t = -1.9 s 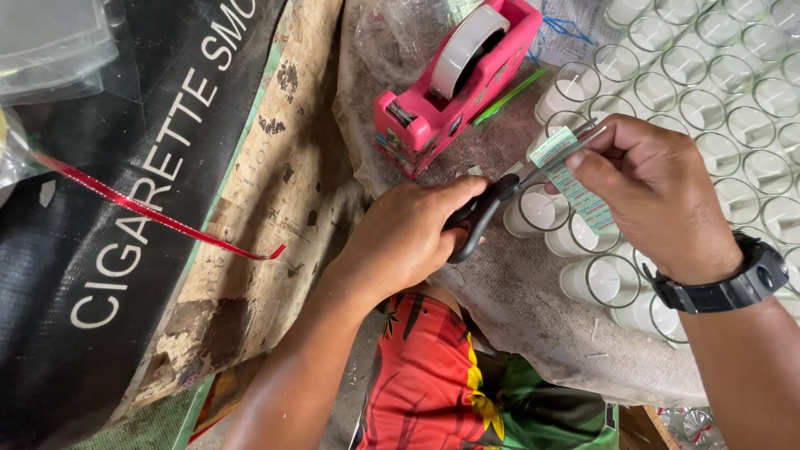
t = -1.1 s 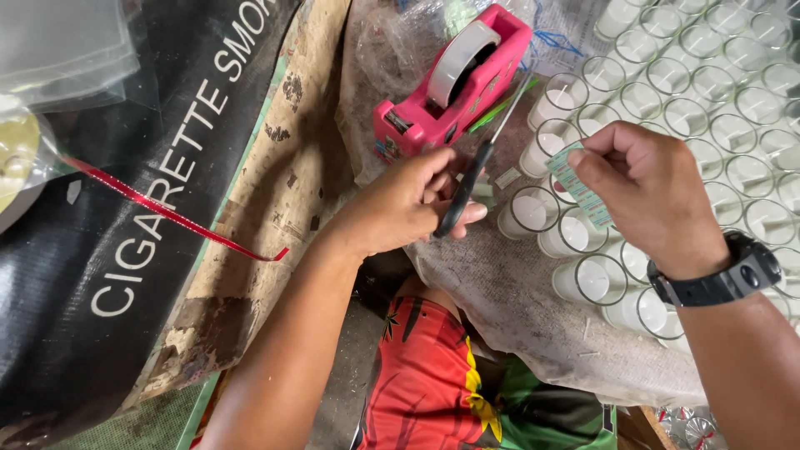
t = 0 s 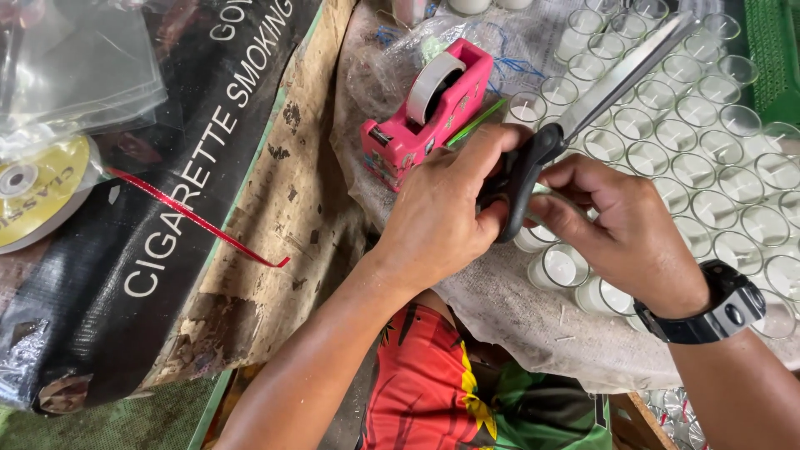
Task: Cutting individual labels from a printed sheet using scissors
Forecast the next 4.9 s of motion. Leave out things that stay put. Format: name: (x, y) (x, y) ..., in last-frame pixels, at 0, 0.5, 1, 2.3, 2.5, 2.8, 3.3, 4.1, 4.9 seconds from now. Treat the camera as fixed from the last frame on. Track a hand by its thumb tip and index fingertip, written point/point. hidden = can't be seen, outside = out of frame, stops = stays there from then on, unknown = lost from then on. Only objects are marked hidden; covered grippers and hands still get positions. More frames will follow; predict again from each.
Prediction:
black-handled scissors: (551, 138) (519, 123) (489, 200) (512, 193) (512, 194) (513, 194) (516, 193) (508, 188) (494, 189)
green printed label strips: (552, 194) (544, 193) (562, 165) (566, 170) (566, 170) (567, 168) (570, 167) (560, 165) (541, 161)
left hand: (494, 206)/(515, 145) (483, 195)/(492, 135) (457, 260)/(467, 201) (468, 248)/(482, 189) (467, 249)/(482, 189) (469, 249)/(485, 188) (471, 250)/(486, 188) (454, 243)/(480, 191) (450, 237)/(471, 195)
right hand: (536, 206)/(534, 192) (526, 201)/(530, 210) (559, 174)/(564, 191) (563, 179)/(556, 185) (563, 181)/(554, 182) (564, 179)/(555, 183) (565, 180)/(556, 181) (553, 173)/(556, 185) (532, 167)/(542, 187)

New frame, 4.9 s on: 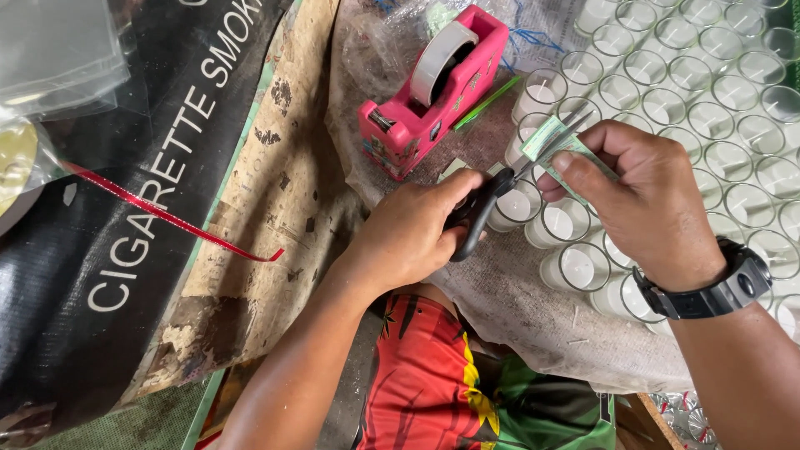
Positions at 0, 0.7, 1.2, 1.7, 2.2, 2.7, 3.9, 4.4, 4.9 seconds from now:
black-handled scissors: (508, 180) (488, 183) (466, 133) (581, 154) (566, 158) (582, 241) (585, 233) (565, 222) (523, 202)
green printed label strips: (565, 150) (530, 154) (543, 167) (600, 239) (620, 232) (654, 216) (662, 214) (645, 202) (581, 173)
left hand: (458, 232)/(481, 186) (473, 236)/(477, 209) (466, 205)/(459, 165) (527, 235)/(542, 169) (569, 250)/(548, 181) (536, 310)/(556, 238) (535, 297)/(550, 229) (509, 279)/(532, 224) (480, 259)/(495, 216)
right hand: (554, 156)/(565, 179) (522, 157)/(524, 173) (534, 170)/(540, 190) (563, 247)/(563, 265) (615, 250)/(612, 274) (651, 239)/(640, 255) (653, 235)/(649, 249) (636, 222)/(636, 234) (573, 190)/(578, 213)

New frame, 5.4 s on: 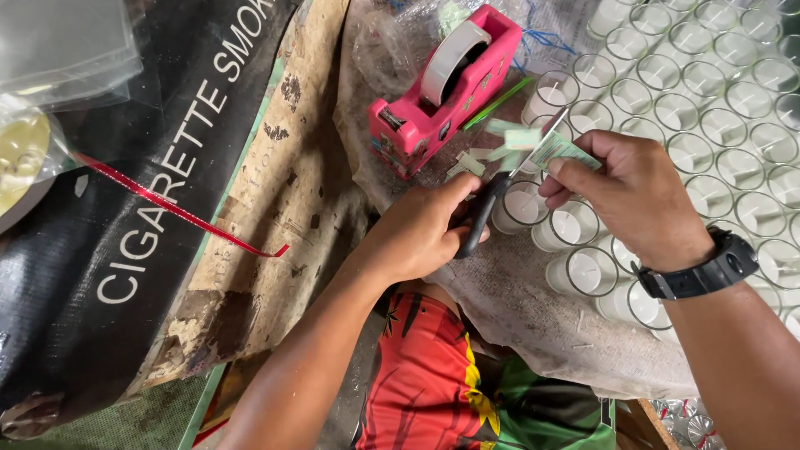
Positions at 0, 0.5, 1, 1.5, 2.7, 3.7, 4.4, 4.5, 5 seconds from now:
black-handled scissors: (504, 180) (488, 183) (586, 135) (578, 146) (562, 225) (517, 181) (499, 174) (497, 175) (494, 110)
green printed label strips: (562, 155) (590, 152) (592, 218) (586, 225) (629, 197) (564, 145) (546, 137) (544, 135) (564, 180)
left hand: (479, 237)/(484, 205) (492, 245)/(477, 193) (528, 226)/(551, 152) (521, 234)/(540, 168) (519, 290)/(536, 220) (483, 240)/(499, 198) (495, 232)/(499, 205) (495, 235)/(495, 211) (511, 208)/(487, 137)
right hand: (552, 165)/(554, 179) (576, 162)/(586, 187) (567, 227)/(567, 249) (572, 244)/(576, 261) (620, 220)/(637, 229) (561, 160)/(568, 172) (531, 158)/(526, 157) (533, 157)/(529, 156) (546, 197)/(555, 219)

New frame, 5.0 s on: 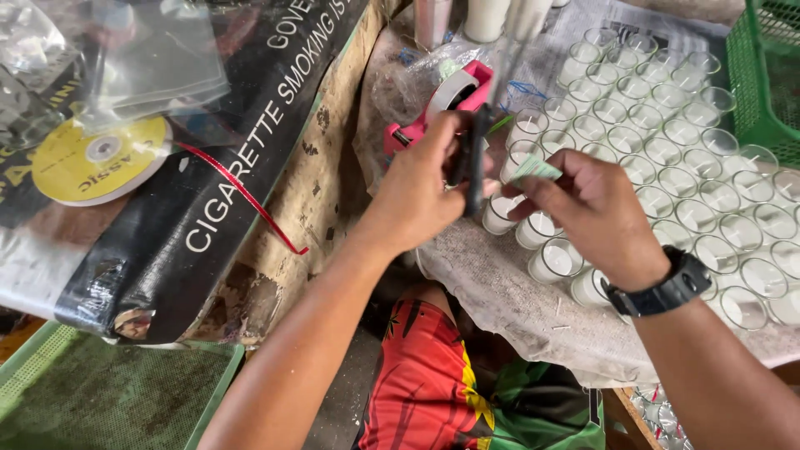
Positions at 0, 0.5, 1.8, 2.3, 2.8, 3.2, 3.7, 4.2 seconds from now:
black-handled scissors: (482, 119) (557, 129) (549, 217) (549, 215) (545, 211) (539, 208) (519, 202) (495, 194)
green printed label strips: (535, 170) (553, 196) (596, 189) (595, 188) (588, 183) (581, 180) (551, 172) (531, 167)
left hand: (497, 189)/(479, 138) (511, 203)/(525, 138) (514, 272)/(527, 209) (510, 267)/(530, 205) (487, 259)/(521, 202) (481, 253)/(513, 205) (489, 250)/(499, 209) (482, 243)/(481, 224)
right hand: (523, 183)/(530, 200) (534, 210)/(537, 222) (601, 199)/(596, 202) (599, 199)/(592, 203) (597, 197)/(595, 205) (589, 194)/(595, 200) (556, 181)/(564, 194) (527, 173)/(533, 179)

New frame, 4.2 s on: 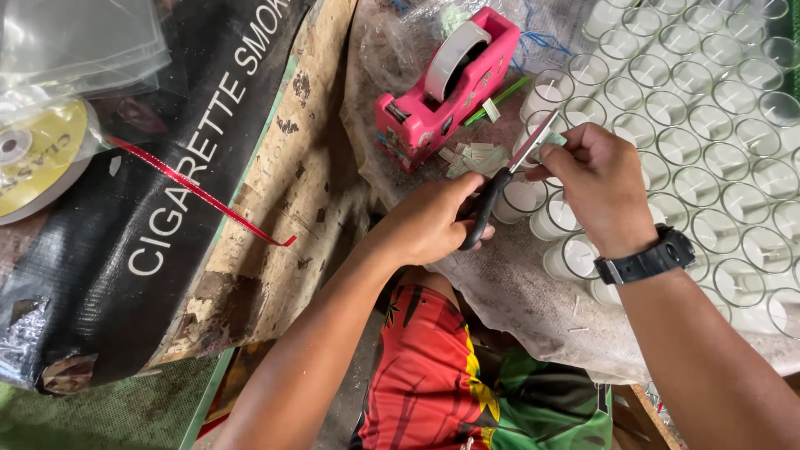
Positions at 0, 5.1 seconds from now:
black-handled scissors: (504, 176) (473, 244)
left hand: (487, 234)/(487, 211) (506, 305)/(479, 253)

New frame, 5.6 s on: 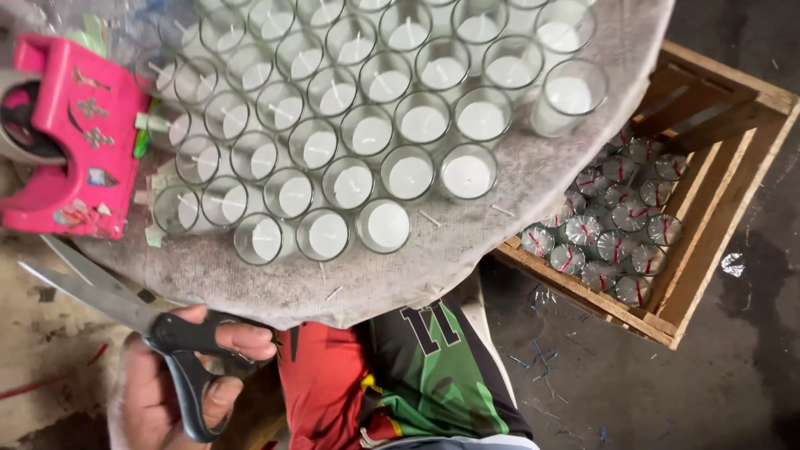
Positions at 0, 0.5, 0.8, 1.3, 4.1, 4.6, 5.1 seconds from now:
black-handled scissors: (156, 329) (106, 299) (106, 269) (152, 290) outside stops
pink tape dispenser: (69, 140) (69, 140) (69, 140) (69, 140) (36, 134) (43, 144) outside
left hand: (229, 383)/(198, 315) (155, 299)/(203, 295) (136, 256)/(211, 277) (202, 325)/(176, 259) (115, 130)/(122, 115) (119, 136)/(126, 127) (64, 225)/(55, 237)

